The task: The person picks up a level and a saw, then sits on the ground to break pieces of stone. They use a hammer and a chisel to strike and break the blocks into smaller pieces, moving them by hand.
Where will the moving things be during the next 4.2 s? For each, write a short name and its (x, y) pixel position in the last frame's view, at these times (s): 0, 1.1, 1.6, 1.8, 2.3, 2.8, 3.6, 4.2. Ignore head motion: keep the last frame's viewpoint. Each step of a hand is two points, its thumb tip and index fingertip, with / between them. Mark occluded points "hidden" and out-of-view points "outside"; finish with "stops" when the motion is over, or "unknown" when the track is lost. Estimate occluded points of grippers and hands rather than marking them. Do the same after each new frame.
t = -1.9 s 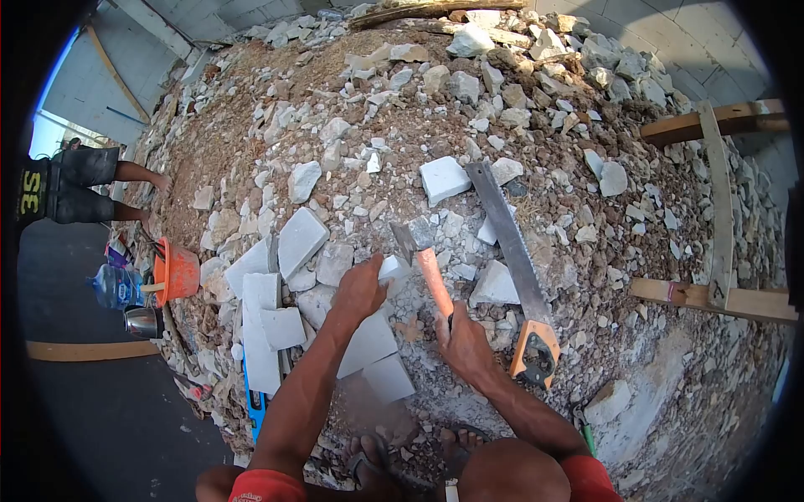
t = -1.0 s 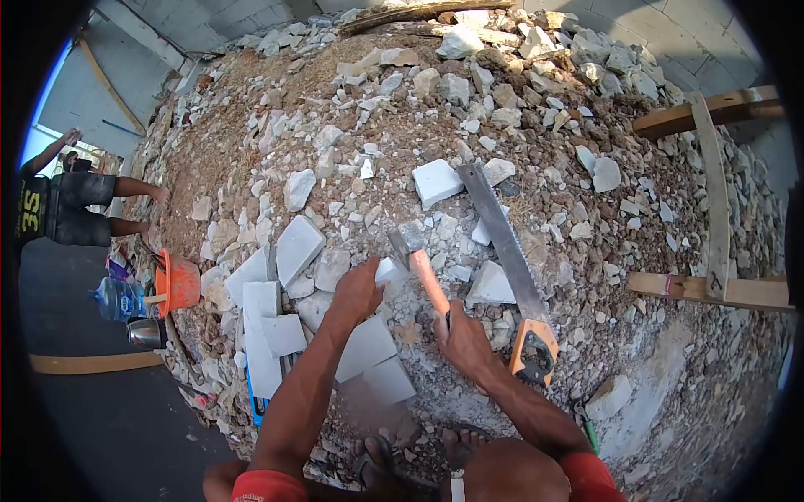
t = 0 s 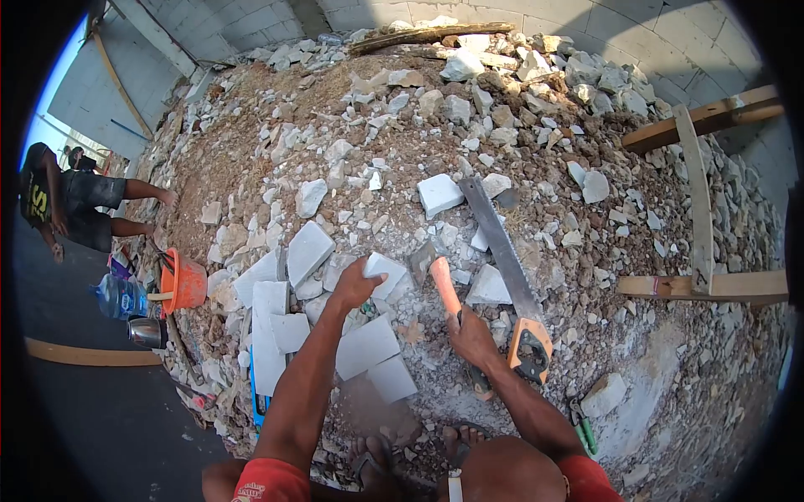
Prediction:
hatchet with orange handle: (443, 282) (468, 336) (468, 335) (466, 334) (437, 283) (416, 279) stops
left hand: (383, 275)/(376, 261) (377, 297)/(360, 269) (378, 296)/(369, 255) (386, 294)/(367, 260) (381, 294)/(375, 267) (378, 293)/(375, 266) stops
right hand: (449, 315)/(460, 315) (467, 364)/(482, 360) (469, 365)/(482, 361) (469, 365)/(482, 361) (447, 328)/(461, 324) (424, 319)/(438, 317) stops

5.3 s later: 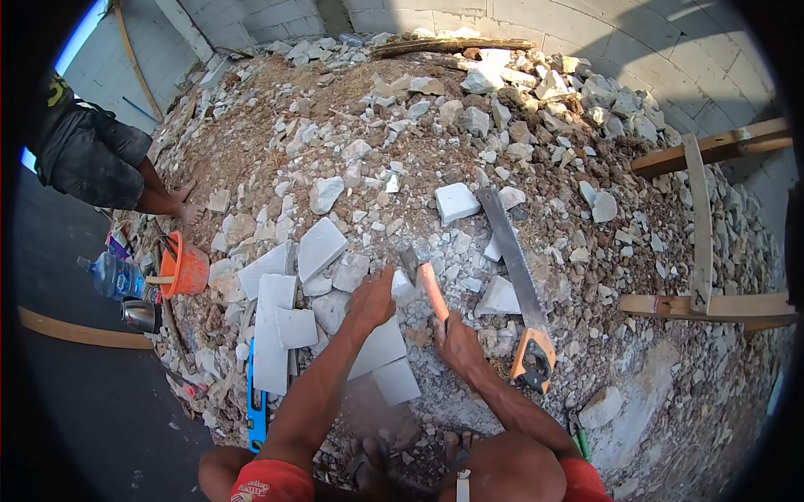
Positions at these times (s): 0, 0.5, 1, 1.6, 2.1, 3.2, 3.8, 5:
hatchet with orange handle: (431, 287) (434, 284) (435, 289) (471, 370) (453, 389) (487, 369) (490, 360) (433, 293)
small square white block: (401, 287) (402, 285) (402, 286) (375, 290) (348, 285) (339, 402) stops
rectangular white block: (377, 348) (377, 348) (377, 348) (377, 348) (377, 348) (372, 331) (394, 291) (394, 294)
left hand: (390, 295)/(387, 272) (391, 296)/(386, 273) (389, 295)/(387, 271) (373, 291)/(368, 274) (341, 282)/(339, 269) (364, 360)/(354, 309) (386, 304)/(378, 284) (383, 312)/(375, 293)
right hand: (436, 319)/(450, 320) (440, 319)/(452, 319) (443, 323)/(456, 323) (472, 400)/(484, 394) (466, 418)/(475, 400) (490, 403)/(499, 385) (495, 396)/(508, 380) (442, 334)/(456, 334)

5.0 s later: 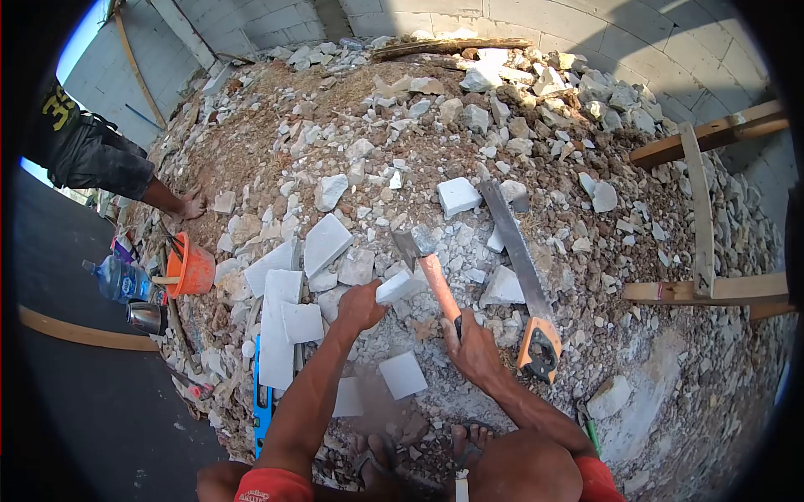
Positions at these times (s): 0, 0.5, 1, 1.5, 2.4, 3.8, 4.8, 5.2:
hatchet with orange handle: (437, 281) (439, 278) (434, 286) (438, 280) (473, 334) (478, 345) (469, 331) (430, 274)
rectangular white block: (400, 287) (400, 287) (399, 289) (398, 289) (371, 284) (373, 334) (390, 280) (395, 284)
left hand: (388, 305)/(380, 286) (385, 304)/(381, 285) (385, 303)/(380, 286) (385, 301)/(379, 285) (376, 291)/(372, 276) (368, 335)/(388, 287) (374, 302)/(366, 274) (368, 303)/(373, 272)
right hand: (447, 321)/(461, 321) (445, 318)/(460, 317) (447, 317)/(460, 316) (448, 314)/(461, 315) (473, 363)/(486, 363) (483, 374)/(494, 370) (477, 368)/(488, 362) (441, 321)/(456, 315)

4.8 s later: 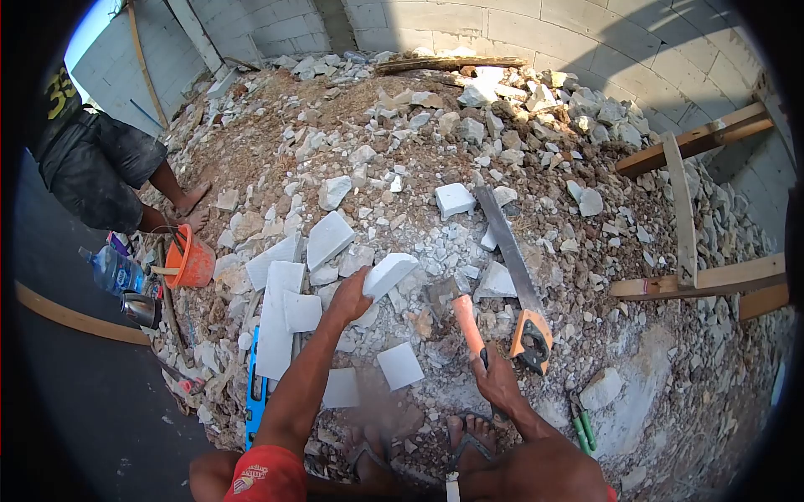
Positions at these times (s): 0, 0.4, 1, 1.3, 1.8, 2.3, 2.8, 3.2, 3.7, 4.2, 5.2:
hatchet with orange handle: (465, 319) (430, 260) (431, 278) (430, 265) (429, 272) (437, 271) (438, 270) (445, 269) (439, 264) (432, 270) (454, 328)
rectangular white block: (389, 275) (393, 278) (394, 278) (393, 278) (393, 278) (393, 279) (393, 277) (393, 278) (393, 279) (393, 279) (376, 263)
right hand: (473, 353)/(483, 349) (440, 303)/(454, 299) (444, 308)/(457, 307) (441, 302)/(455, 301) (441, 304)/(454, 303) (448, 303)/(460, 305) (447, 304)/(460, 305) (450, 303)/(461, 305) (444, 300)/(457, 300) (442, 301)/(455, 301) (462, 361)/(474, 354)

